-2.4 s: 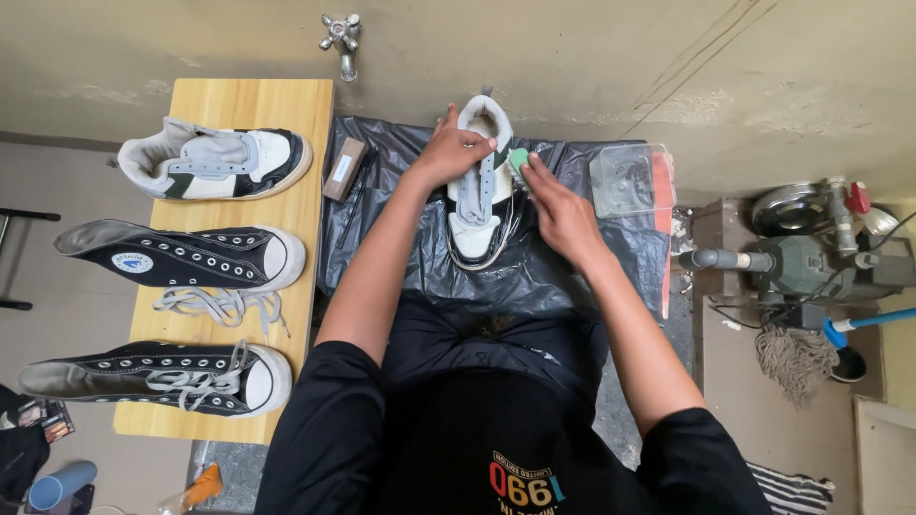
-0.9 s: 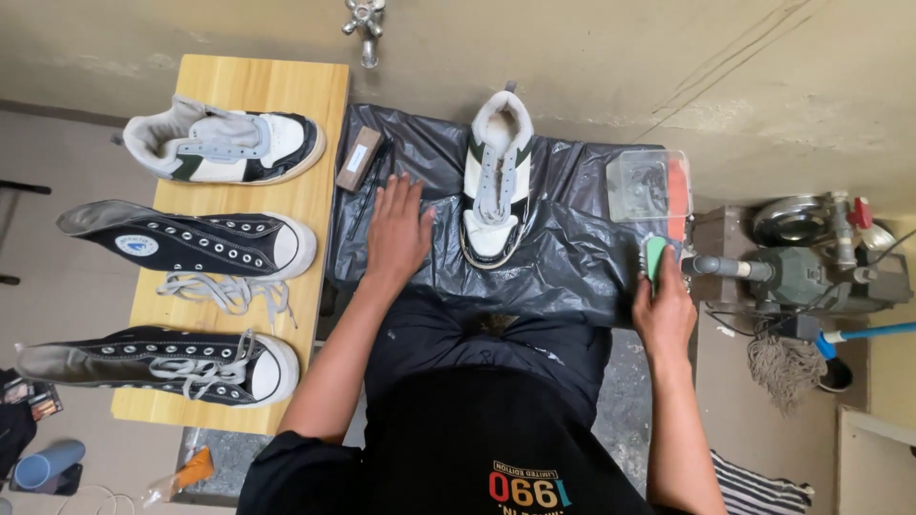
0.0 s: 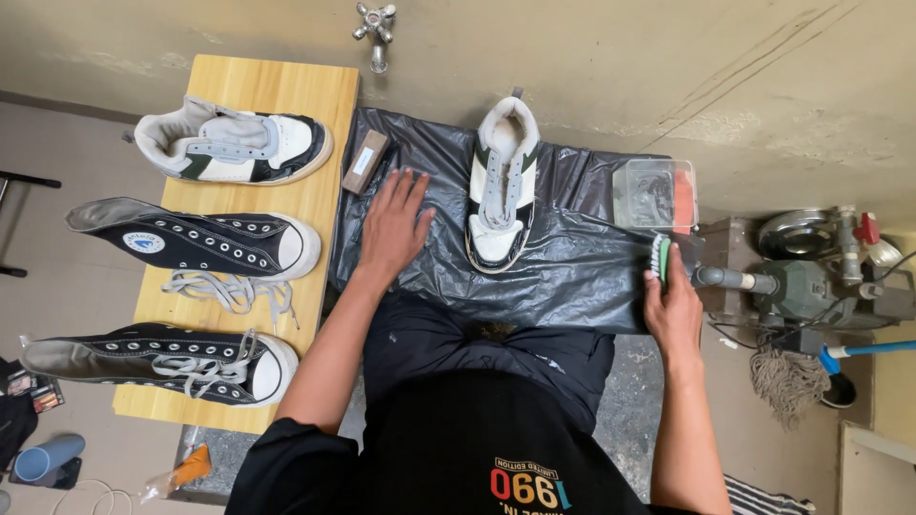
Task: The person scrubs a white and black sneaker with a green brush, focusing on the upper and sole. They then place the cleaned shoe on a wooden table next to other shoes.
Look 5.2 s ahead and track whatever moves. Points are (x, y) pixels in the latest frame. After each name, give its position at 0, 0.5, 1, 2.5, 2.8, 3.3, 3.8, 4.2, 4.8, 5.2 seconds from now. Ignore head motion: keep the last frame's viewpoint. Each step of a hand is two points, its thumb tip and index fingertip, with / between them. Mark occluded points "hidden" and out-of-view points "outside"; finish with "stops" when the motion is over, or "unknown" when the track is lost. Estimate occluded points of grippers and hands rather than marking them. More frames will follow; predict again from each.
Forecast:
green scrub brush: (660, 259) (557, 263) (394, 170) (395, 175) (393, 174) (397, 172) (422, 169) (417, 179) (405, 170) (397, 173)
brown wooden block brush: (365, 162) (364, 152) (363, 142) (370, 150) (366, 145) hidden hidden hidden hidden (363, 152)
left hand: (434, 210)/(427, 177) (396, 147)/(387, 131) (370, 149)/(349, 125) (388, 167)/(361, 135) (382, 168)/(370, 159) (382, 140)/(377, 120) (395, 130)/(387, 122) (397, 135)/(384, 131) (393, 155)/(377, 123) (479, 203)/(461, 185)
right hand: (652, 277)/(675, 245) (561, 263)/(551, 249) (389, 148)/(404, 142) (389, 148)/(411, 139) (428, 192)/(431, 178) (391, 178)/(413, 177) (424, 171)/(431, 173) (417, 183)/(439, 161) (407, 199)/(419, 166) (545, 229)/(551, 216)

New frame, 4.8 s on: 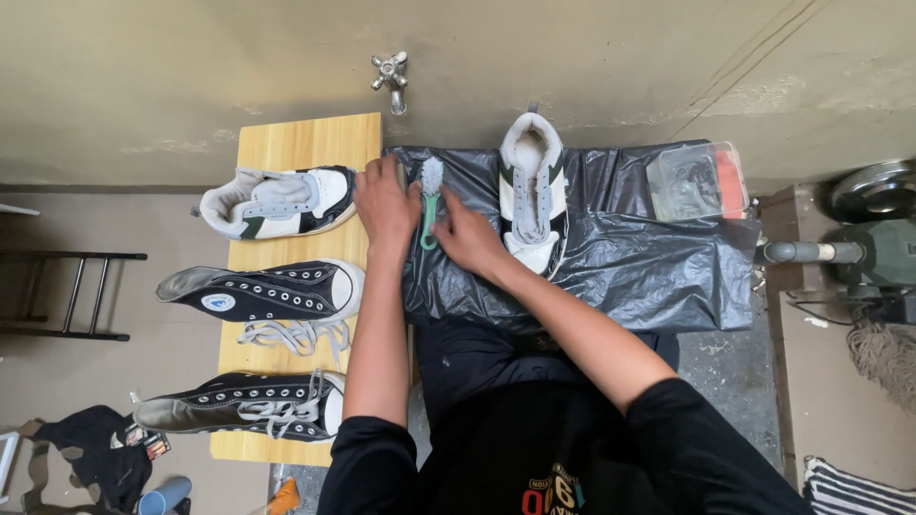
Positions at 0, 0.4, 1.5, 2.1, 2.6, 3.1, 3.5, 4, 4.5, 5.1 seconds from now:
white and black sneaker: (532, 193) (532, 193) (528, 202) (544, 208) (543, 204) (427, 166) (214, 98) (284, 146) (291, 151) (293, 153)
white and black sneaker: (279, 203) (279, 203) (279, 203) (279, 203) (279, 203) (279, 203) (252, 187) (290, 203) stops
left hand: (416, 190)/(397, 163) (505, 222)/(485, 207) (513, 207)/(501, 204) (527, 212)/(516, 207) (525, 209)/(515, 205) (432, 186)/(419, 191) (184, 171)/(176, 166) (237, 217)/(234, 215) (217, 220)/(222, 219) (221, 214)/(226, 214)
right hand: (435, 230)/(441, 196) (575, 237)/(579, 223) (553, 220)/(555, 207) (570, 228)/(573, 212) (569, 223)/(574, 205) (484, 161)/(475, 133) (256, 58)/(233, 54) (298, 114)/(289, 115) (305, 122)/(295, 122) (312, 126)/(303, 122)

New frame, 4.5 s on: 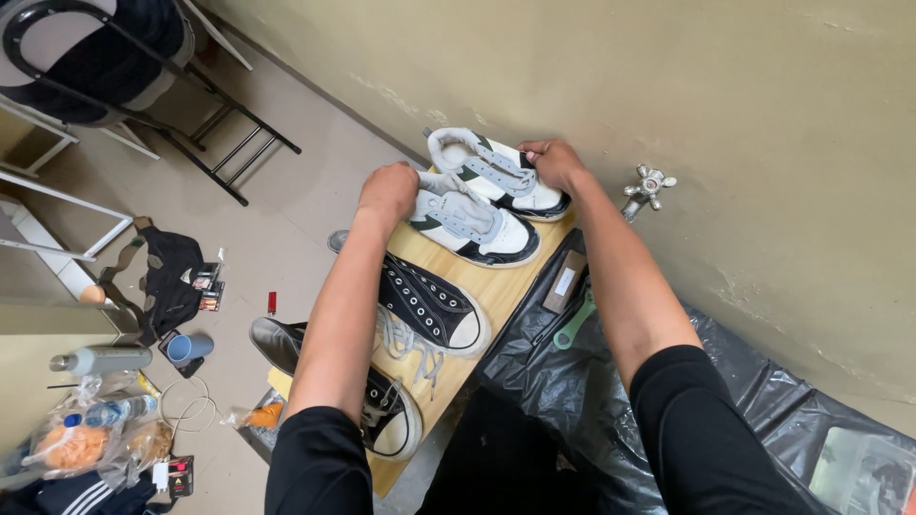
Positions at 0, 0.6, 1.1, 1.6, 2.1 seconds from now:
white and black sneaker: (499, 175) (497, 175) (494, 167) (537, 208) (537, 208)
white and black sneaker: (468, 220) (469, 219) (469, 214) (495, 252) (495, 252)
left hand: (401, 194)/(404, 194) (408, 193)/(411, 193) (417, 190)/(418, 187) (636, 363)/(648, 346) (603, 415)/(605, 391)
right hand: (527, 155)/(516, 148) (528, 160)/(521, 151) (536, 153)/(532, 147) (737, 398)/(734, 378) outside

